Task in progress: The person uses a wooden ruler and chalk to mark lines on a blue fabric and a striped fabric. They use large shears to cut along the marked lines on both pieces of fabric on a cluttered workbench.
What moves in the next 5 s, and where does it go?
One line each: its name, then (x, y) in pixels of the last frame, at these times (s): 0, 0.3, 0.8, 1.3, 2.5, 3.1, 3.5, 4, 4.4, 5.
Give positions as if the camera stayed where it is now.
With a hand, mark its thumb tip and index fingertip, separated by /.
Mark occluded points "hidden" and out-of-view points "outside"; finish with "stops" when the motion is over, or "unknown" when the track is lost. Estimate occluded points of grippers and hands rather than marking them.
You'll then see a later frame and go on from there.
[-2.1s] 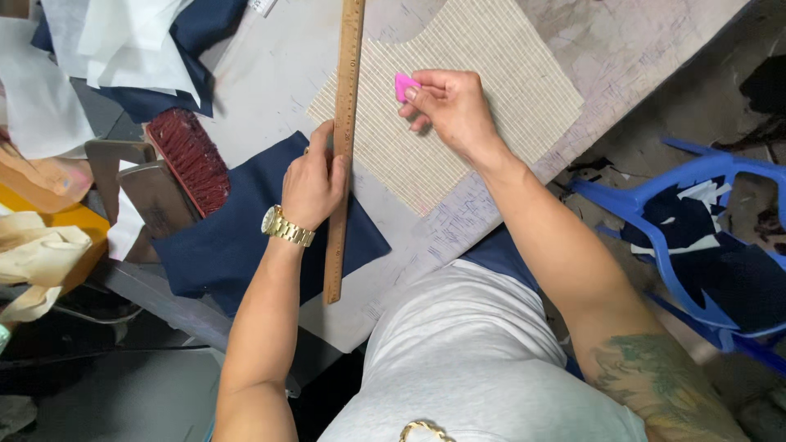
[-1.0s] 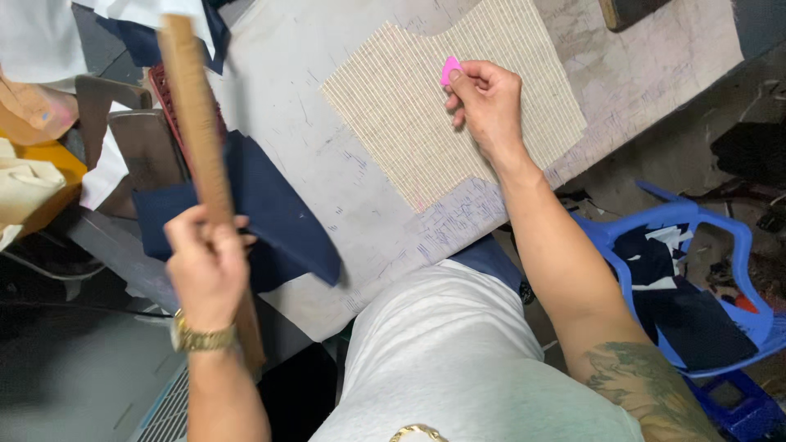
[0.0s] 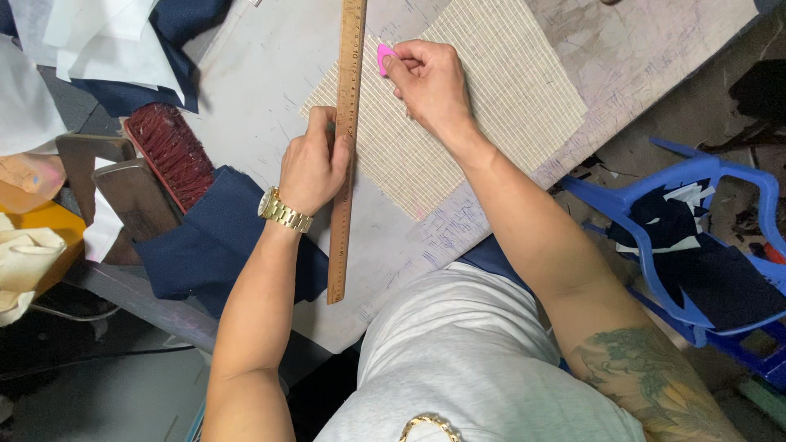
wooden ruler: (345, 133) (341, 134) (340, 133) (339, 134) (349, 151) (358, 172) (359, 175) (359, 176) (370, 188) (370, 188)
pink tailor's chalk: (384, 59) (377, 47) (368, 41) (362, 94) (364, 69) (396, 120) (368, 99) (372, 155) (385, 142) (370, 142)
left hand: (344, 138)/(337, 123) (340, 142)/(333, 125) (337, 139)/(332, 125) (339, 142)/(331, 127) (348, 158)/(340, 143) (357, 184)/(350, 169) (359, 180)/(350, 165) (360, 181)/(350, 167) (372, 201)/(363, 187) (373, 201)/(362, 189)
right hand: (381, 58)/(381, 69) (373, 40)/(376, 65) (365, 36)/(376, 67) (362, 94)/(362, 107) (363, 77)/(362, 91) (394, 123)/(394, 127) (362, 95)/(368, 115) (368, 154)/(374, 171) (380, 143)/(388, 157) (370, 148)/(383, 169)

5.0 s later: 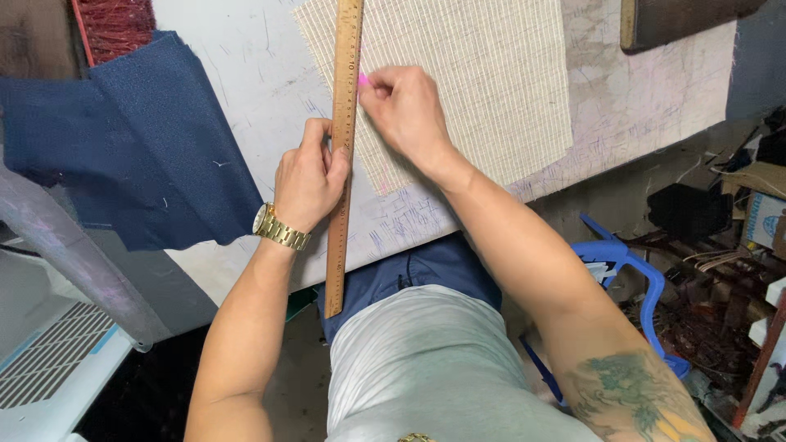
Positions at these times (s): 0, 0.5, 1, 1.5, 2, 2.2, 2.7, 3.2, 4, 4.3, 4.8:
wooden ruler: (343, 138) (351, 151) (350, 150) (354, 168) (358, 181) (359, 183) (362, 181) (362, 179) (364, 178) (365, 180) (363, 172)
pink tailor's chalk: (364, 82) (378, 95) (362, 83) (392, 147) (393, 116) (378, 115) (366, 107) (370, 141) (368, 129) (389, 177) (400, 225)
left hand: (340, 152)/(333, 135) (347, 166)/(341, 149) (348, 163)/(343, 147) (351, 166)/(344, 150) (352, 185)/(350, 168) (354, 188)/(352, 171) (358, 186)/(354, 171) (359, 184)/(355, 169) (364, 189)/(358, 176) stops
right hand: (360, 89)/(366, 118) (373, 103)/(372, 109) (363, 106)/(362, 115) (394, 155)/(393, 156) (391, 124)/(391, 131) (375, 120)/(375, 131) (366, 112)/(366, 125) (376, 152)/(374, 163) (371, 142)/(370, 155) (388, 182)/(388, 187) (406, 224)/(407, 228)

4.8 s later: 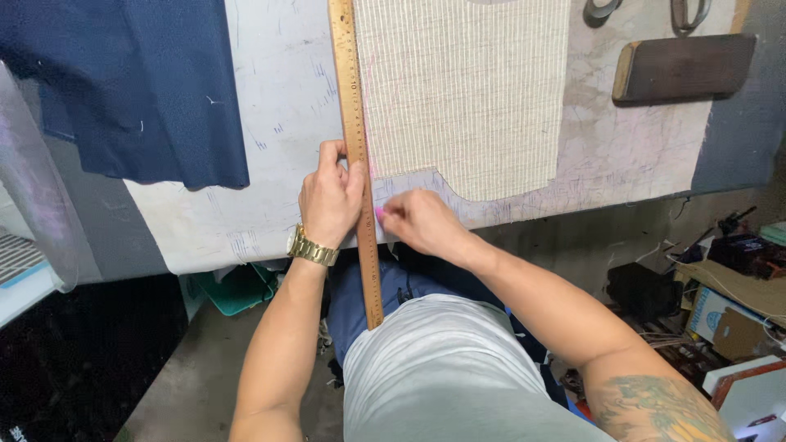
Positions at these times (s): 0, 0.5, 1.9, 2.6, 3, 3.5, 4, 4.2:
wooden ruler: (356, 150) (301, 95) hidden hidden hidden hidden hidden hidden
pink tailor's chalk: (379, 215) (626, 158) (623, 169) stops
large metal shears: (646, 10) (646, 10) (720, 135) (646, 134) (638, 136) (641, 138) (631, 138) (620, 142)
left hand: (354, 166)/(350, 151) (295, 114)/(285, 89) (534, 214)/(526, 208) (534, 182)/(494, 184) (534, 182)/(492, 184) (533, 183)/(492, 184) (515, 170)/(468, 163) (513, 170)/(460, 158)
right hand: (386, 212)/(386, 218) (636, 141)/(642, 156) (771, 156)/outside (720, 167)/(697, 139) (709, 168)/(682, 142) (705, 169)/(698, 148) (706, 164)/(662, 150) (691, 168)/(646, 151)

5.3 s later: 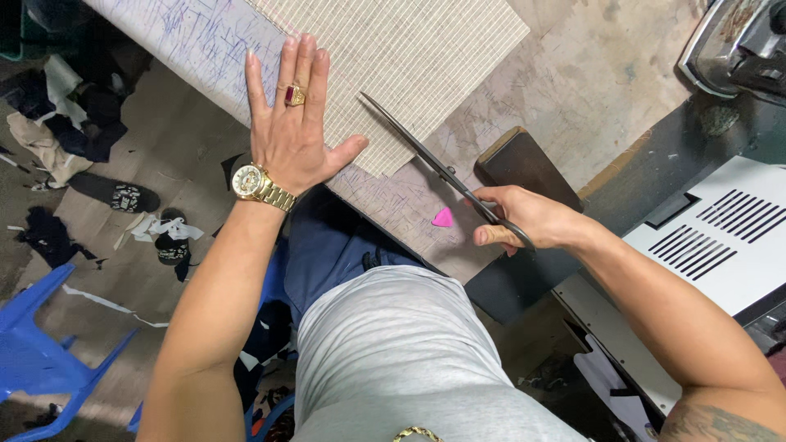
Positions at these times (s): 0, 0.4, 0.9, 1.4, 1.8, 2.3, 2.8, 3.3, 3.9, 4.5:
large metal shears: (448, 176) (431, 161) (429, 162) (406, 138) (401, 136) (405, 133) (372, 109) (367, 108) (352, 82) (335, 68)
left hand: (370, 135)/(322, 55) (373, 133)/(318, 56) (371, 134)/(317, 55) (329, 106)/(271, 16) (328, 104)/(268, 11) (305, 78)/outside (305, 81)/outside (303, 75)/outside (242, 12)/(260, 31) outside/(260, 18)
right hand: (471, 240)/(465, 220) (453, 228)/(450, 214) (447, 229)/(464, 219) (431, 204)/(429, 191) (420, 201)/(436, 198) (428, 203)/(434, 186) (394, 177)/(417, 176) (383, 179)/(414, 173) (386, 150)/(402, 152) (365, 136)/(392, 141)

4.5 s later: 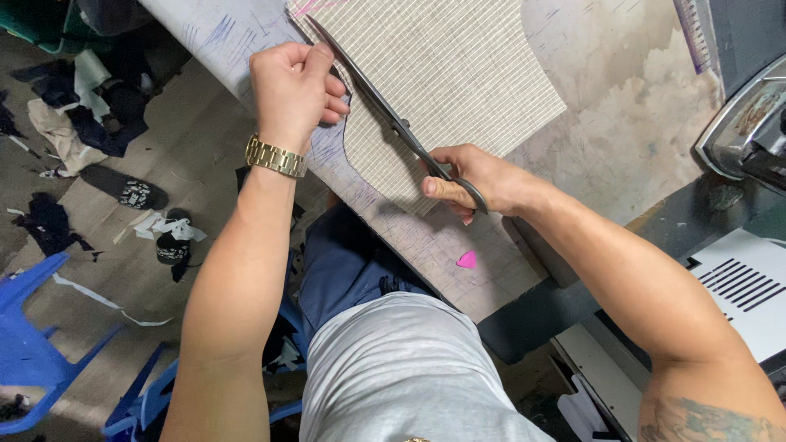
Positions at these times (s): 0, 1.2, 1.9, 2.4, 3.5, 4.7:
beige striped fabric piece: (440, 80) (440, 80) (447, 49) (445, 29) (424, 56) (428, 76)
large metal shears: (400, 126) (462, 158) (669, 125) (684, 117) stops
striped fabric offcut strip: hidden (348, 158) (116, 258) (116, 258) hidden hidden
left hand: (328, 48)/(334, 73) (227, 118)/(232, 125) (436, 166)/(454, 163) (446, 169)/(451, 169) outside (392, 67)/(421, 44)
right hand: (420, 190)/(439, 193) (483, 219)/(481, 219) (622, 161)/(638, 146) (492, 56)/(533, 47) (477, 144)/(517, 152) (467, 139)/(481, 125)

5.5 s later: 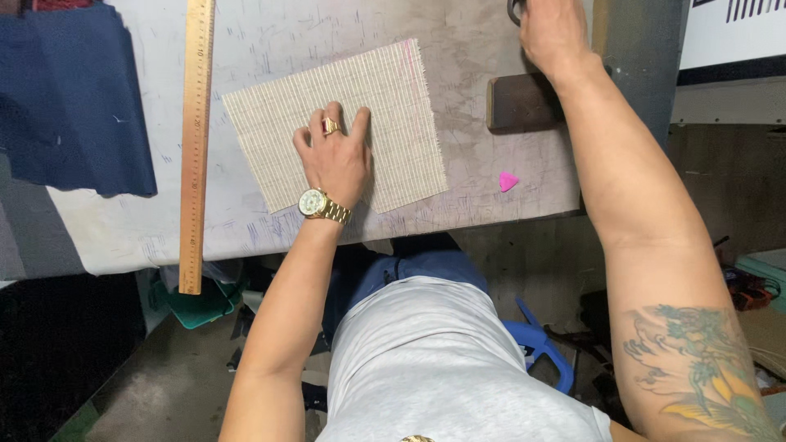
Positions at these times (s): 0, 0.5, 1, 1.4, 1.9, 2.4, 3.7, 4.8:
large metal shears: outside (519, 5) (515, 49) (436, 236) (351, 307) (349, 263) (358, 259) (378, 246)
left hand: (359, 140)/(362, 113) (304, 123)/(323, 96) (278, 133)/(292, 119) (203, 88)/(198, 54) (347, 156)/(362, 122) stops

